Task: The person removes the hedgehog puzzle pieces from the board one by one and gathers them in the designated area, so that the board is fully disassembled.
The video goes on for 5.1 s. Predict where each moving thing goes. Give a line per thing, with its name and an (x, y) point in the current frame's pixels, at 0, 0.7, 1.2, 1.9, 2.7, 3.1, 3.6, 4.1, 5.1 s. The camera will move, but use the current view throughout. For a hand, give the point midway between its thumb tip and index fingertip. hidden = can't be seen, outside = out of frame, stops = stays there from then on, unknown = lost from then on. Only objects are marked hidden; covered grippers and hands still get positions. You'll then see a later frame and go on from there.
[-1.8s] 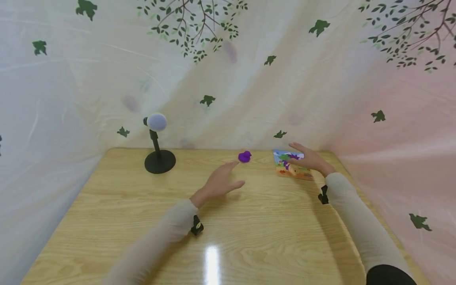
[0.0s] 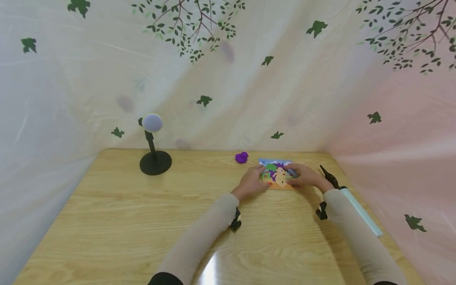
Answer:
hedgehog puzzle board: (277, 175) (267, 182) (246, 187) (208, 189) (185, 192) stops
blue and green puzzle piece: (265, 164) (254, 171) (233, 175) (196, 177) (172, 179) stops
left hand: (268, 176) (259, 186) (236, 192) (195, 190) (172, 191) stops
right hand: (286, 174) (276, 184) (256, 190) (220, 193) unknown

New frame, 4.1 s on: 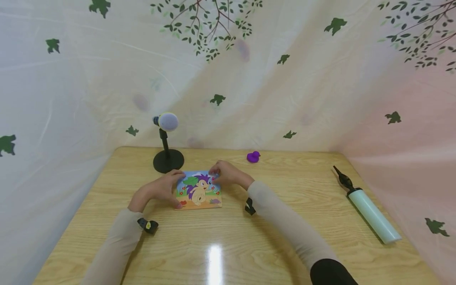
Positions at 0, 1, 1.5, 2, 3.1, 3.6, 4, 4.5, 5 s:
blue, white and red puzzle piece: (213, 177) (213, 177) (213, 177) (213, 177) (212, 177) (213, 177) (213, 177) (217, 176) (247, 174)
right hand: (211, 179) (211, 179) (209, 179) (209, 180) (210, 179) (210, 178) (211, 178) (219, 175) (248, 172)

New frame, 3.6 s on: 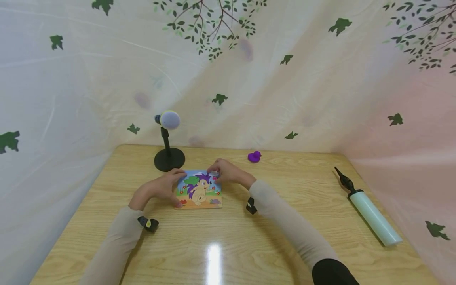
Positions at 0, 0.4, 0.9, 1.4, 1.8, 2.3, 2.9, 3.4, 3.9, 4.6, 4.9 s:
blue, white and red puzzle piece: (214, 177) (214, 177) (218, 176) (248, 174) (270, 174) (278, 177) stops
right hand: (211, 178) (212, 178) (220, 175) (249, 172) (270, 173) (280, 176) (279, 177) (279, 177) (279, 176) (251, 175) (231, 177)

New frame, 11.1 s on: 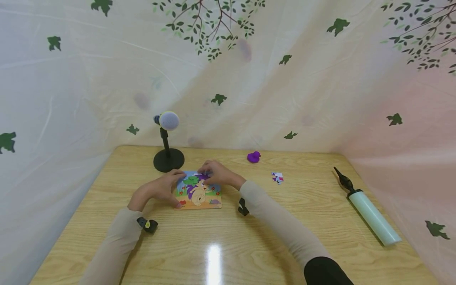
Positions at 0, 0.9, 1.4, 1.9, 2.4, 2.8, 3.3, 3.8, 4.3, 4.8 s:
purple and green puzzle piece: (201, 177) (214, 178) (236, 176) (251, 175) (260, 174) stops
right hand: (201, 178) (217, 178) (238, 176) (253, 174) (261, 174) (263, 174) (263, 175) (263, 176) (259, 176) (231, 174)

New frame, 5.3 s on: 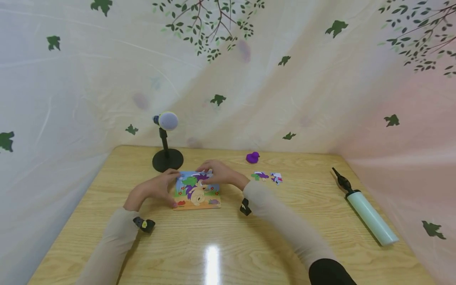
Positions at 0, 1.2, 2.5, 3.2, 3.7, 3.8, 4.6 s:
blue and green puzzle piece: (185, 177) (185, 177) (185, 177) (185, 177) (187, 177) (188, 176) (212, 177)
right hand: (200, 177) (189, 180) (189, 179) (190, 180) (193, 180) (195, 179) (217, 176)

